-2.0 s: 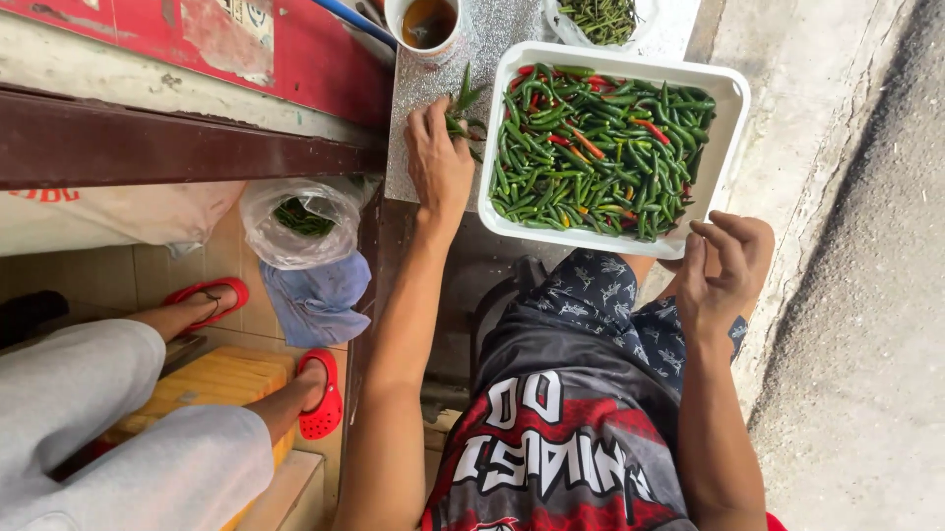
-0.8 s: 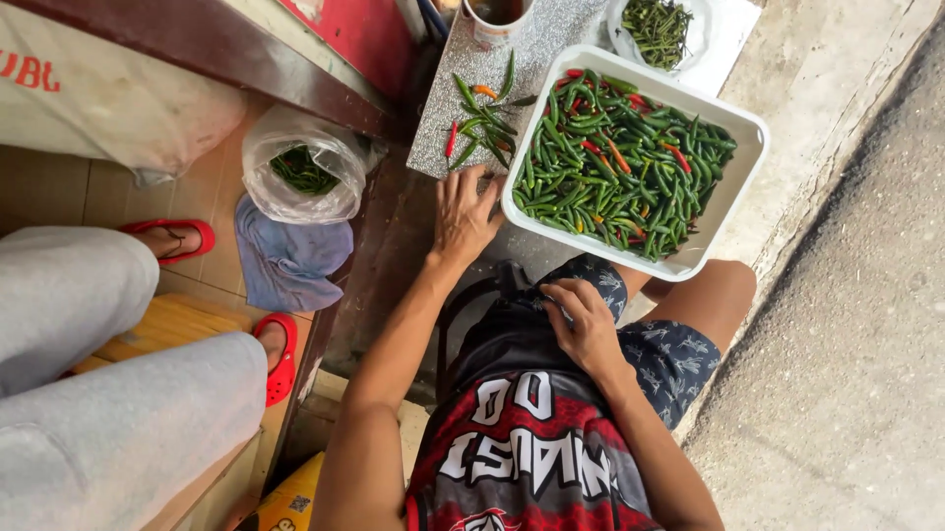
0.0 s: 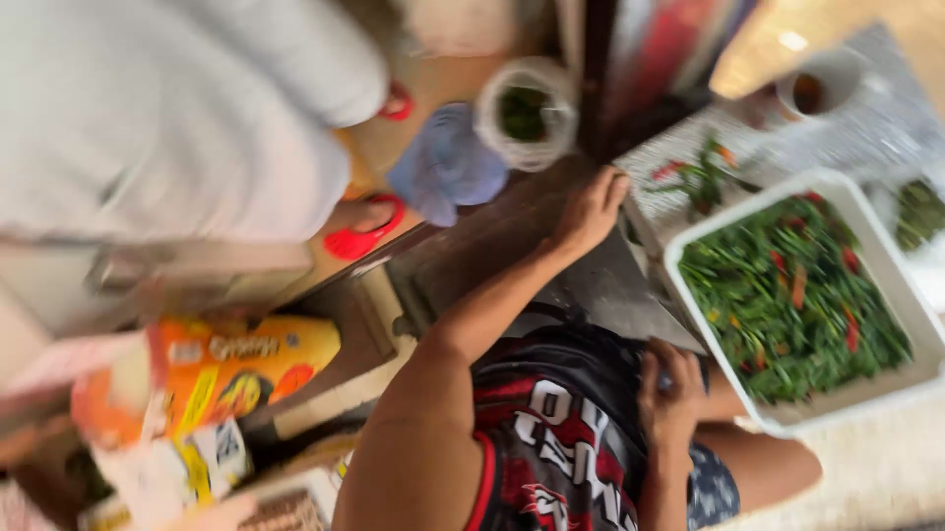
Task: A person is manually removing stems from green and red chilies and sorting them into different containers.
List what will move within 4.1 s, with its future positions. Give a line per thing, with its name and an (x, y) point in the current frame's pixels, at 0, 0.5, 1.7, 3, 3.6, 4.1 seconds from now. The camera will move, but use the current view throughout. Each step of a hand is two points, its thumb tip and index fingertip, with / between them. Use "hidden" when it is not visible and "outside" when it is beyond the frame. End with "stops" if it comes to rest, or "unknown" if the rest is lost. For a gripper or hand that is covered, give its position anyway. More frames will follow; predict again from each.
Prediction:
left hand: (621, 184)/(622, 185) (249, 320)/(240, 332) (674, 189)/(674, 169) (722, 303)/(758, 291) (720, 308)/(784, 282) (733, 301)/(790, 277)
right hand: (653, 352)/(651, 342) (644, 372)/(640, 359) (652, 374)/(662, 358) (734, 311)/(752, 305) (738, 311)/(735, 308) (735, 312)/(767, 301)

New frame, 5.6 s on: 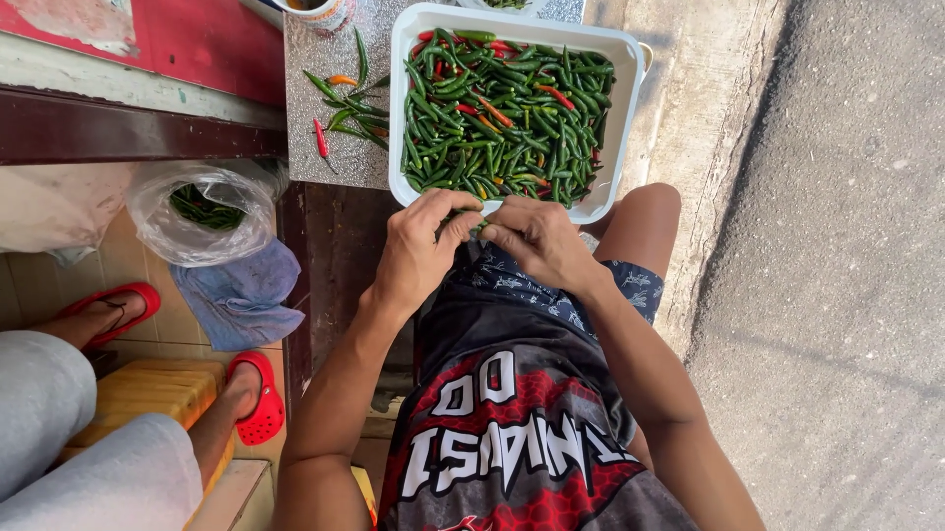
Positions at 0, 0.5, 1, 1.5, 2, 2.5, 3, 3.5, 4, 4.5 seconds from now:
red chili: (320, 139) (320, 139) (320, 139) (320, 139) (320, 139) (298, 144) (308, 153) (343, 163) (359, 164) (378, 164)
long light green chili: hidden hidden hidden hidden hidden hidden (296, 146) (330, 159) (364, 155) (387, 153)
left hand: (480, 212)/(479, 200) (491, 219)/(495, 219) (477, 203)/(481, 197) (486, 123)/(494, 110) (285, 162)/(291, 153) (301, 159)/(289, 142) (316, 164)/(313, 149) (339, 165)/(344, 145) (366, 166)/(364, 143) (391, 164)/(386, 144)
right hand: (487, 226)/(485, 236) (500, 244)/(502, 259) (507, 232)/(504, 247) (520, 43)/(516, 70) outside (317, 92)/(325, 85) (316, 151)/(312, 143) (367, 159)/(354, 154) (386, 173)/(379, 171) (409, 170)/(405, 174)

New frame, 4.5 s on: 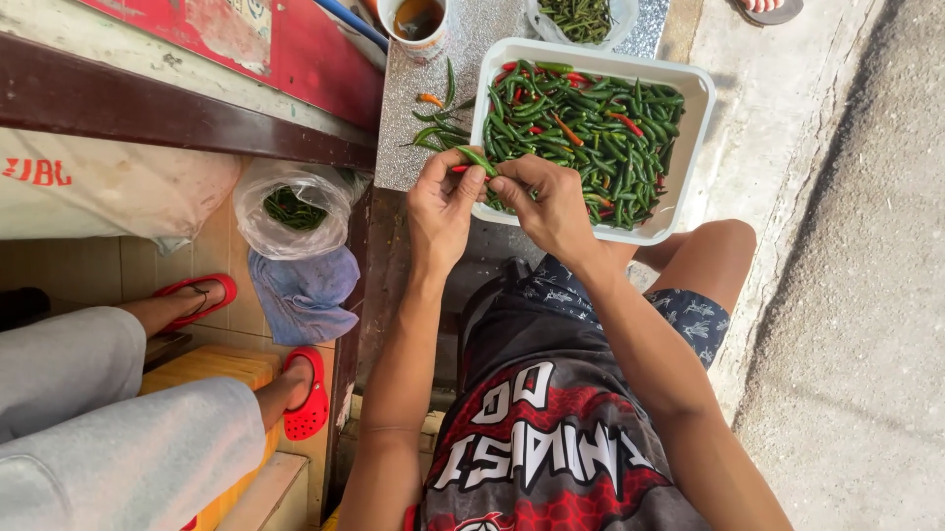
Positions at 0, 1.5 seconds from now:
red chili: (464, 170) (542, 145)
left hand: (479, 168)/(474, 151) (407, 154)/(399, 144)
right hand: (496, 173)/(491, 176) outside

